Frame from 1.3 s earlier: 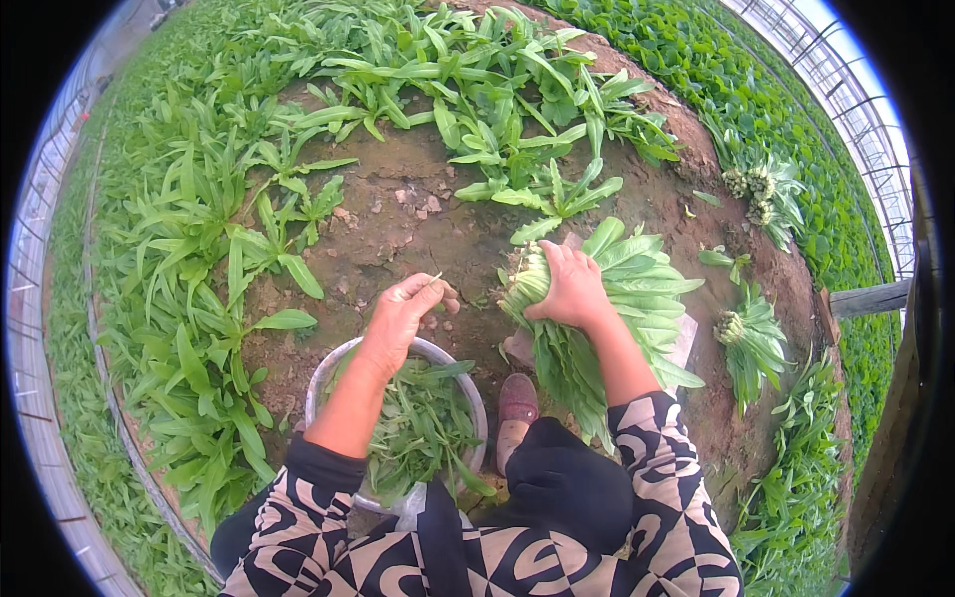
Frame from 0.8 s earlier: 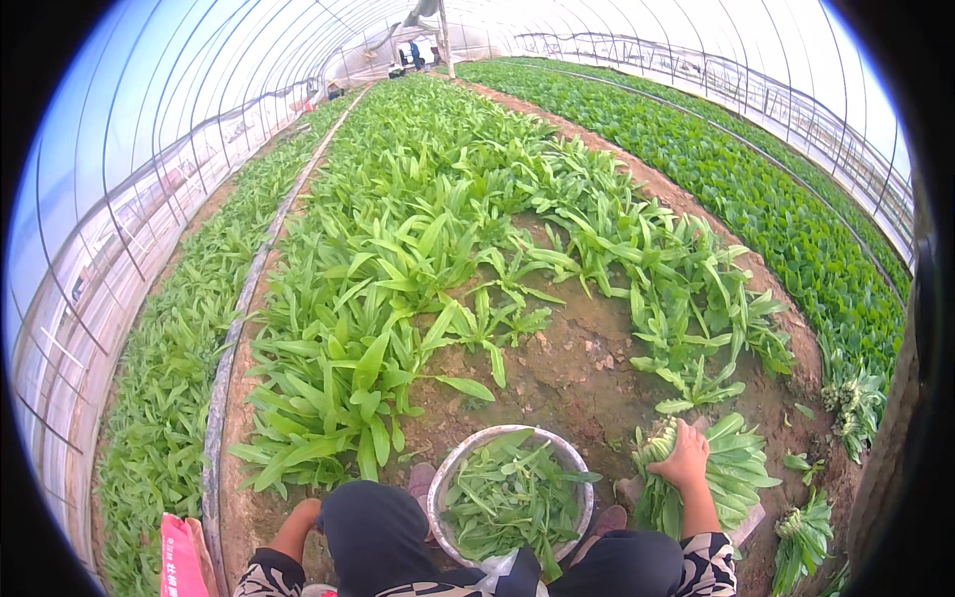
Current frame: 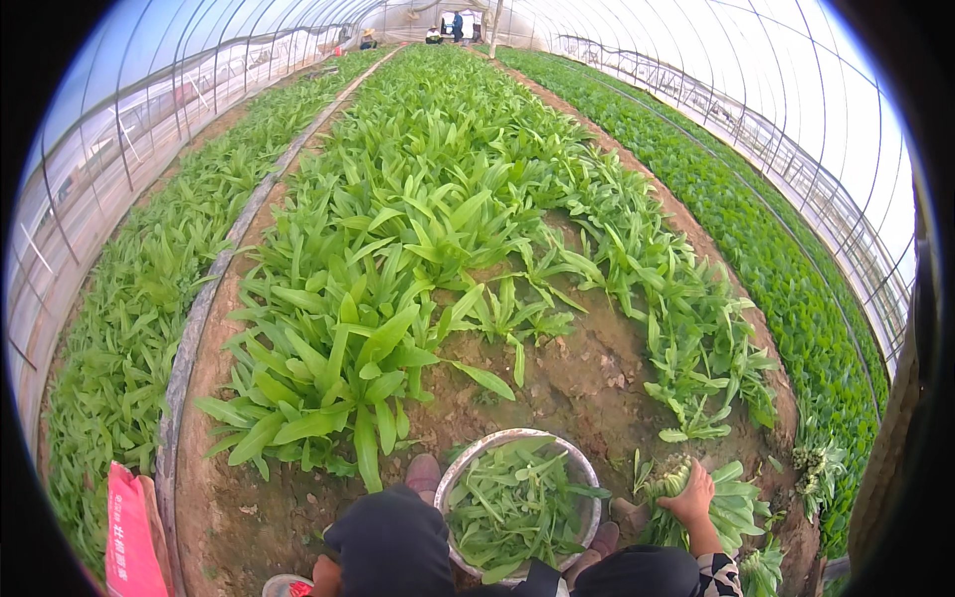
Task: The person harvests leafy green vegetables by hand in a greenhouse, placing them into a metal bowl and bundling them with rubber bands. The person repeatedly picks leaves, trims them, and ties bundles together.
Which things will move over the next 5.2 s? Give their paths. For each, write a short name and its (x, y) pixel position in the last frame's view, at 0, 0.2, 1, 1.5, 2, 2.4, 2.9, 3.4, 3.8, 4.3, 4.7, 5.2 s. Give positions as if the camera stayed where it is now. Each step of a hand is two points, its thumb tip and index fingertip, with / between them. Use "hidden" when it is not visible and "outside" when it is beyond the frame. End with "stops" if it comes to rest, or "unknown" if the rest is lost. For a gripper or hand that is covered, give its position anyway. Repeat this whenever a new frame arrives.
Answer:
small bowl of red rubber bands: (288, 588) (292, 594) outside (288, 515) (286, 514) (286, 514) (286, 514) (286, 514) (286, 514) hidden hidden hidden
left hand: (342, 563)/(332, 560) (349, 558)/(337, 552) (315, 579)/(312, 579) (310, 498)/(313, 496) (300, 520)/(297, 515) (298, 516)/(297, 516) (295, 522)/(289, 519) (301, 487)/(289, 484) (372, 412)/(359, 408) (527, 433)/(511, 419) (577, 437)/(561, 424) (670, 429)/(668, 428)
right hand: (660, 505)/(696, 460) (674, 512)/(708, 471) (680, 503)/(711, 460) (675, 507)/(706, 465) (667, 514)/(704, 469) (665, 512)/(702, 467) (660, 508)/(696, 466) (652, 502)/(690, 463) (650, 500)/(687, 464) (650, 497)/(685, 461) (659, 488)/(691, 456) (663, 490)/(690, 455)

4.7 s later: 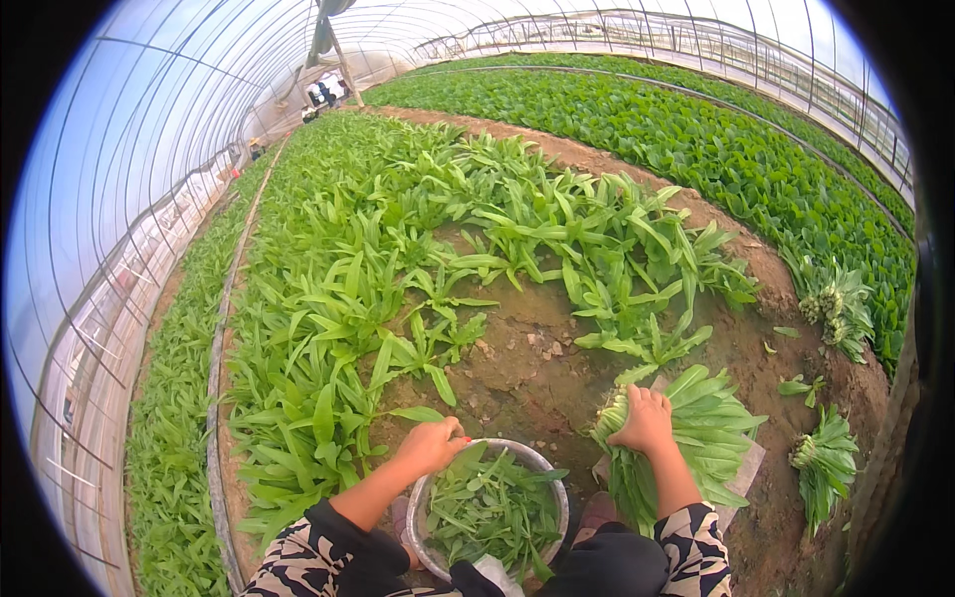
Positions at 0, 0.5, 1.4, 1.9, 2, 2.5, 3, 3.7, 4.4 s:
bunch of leafy greens: (679, 443) (670, 434) (676, 431) (675, 442) (680, 442) (674, 432) (672, 438) (665, 428) (664, 428)
red rubber band: hidden (603, 374) (613, 379) (603, 383) (600, 384) (589, 388) (626, 404) (616, 398) (622, 428)
left hand: (467, 441)/(453, 435) (597, 373)/(597, 372) (609, 379)/(605, 380) (607, 375)/(605, 375) (614, 376)/(611, 374) (556, 377)/(559, 374) (633, 418)/(638, 423) (595, 407)/(601, 404) (584, 447)/(593, 439)

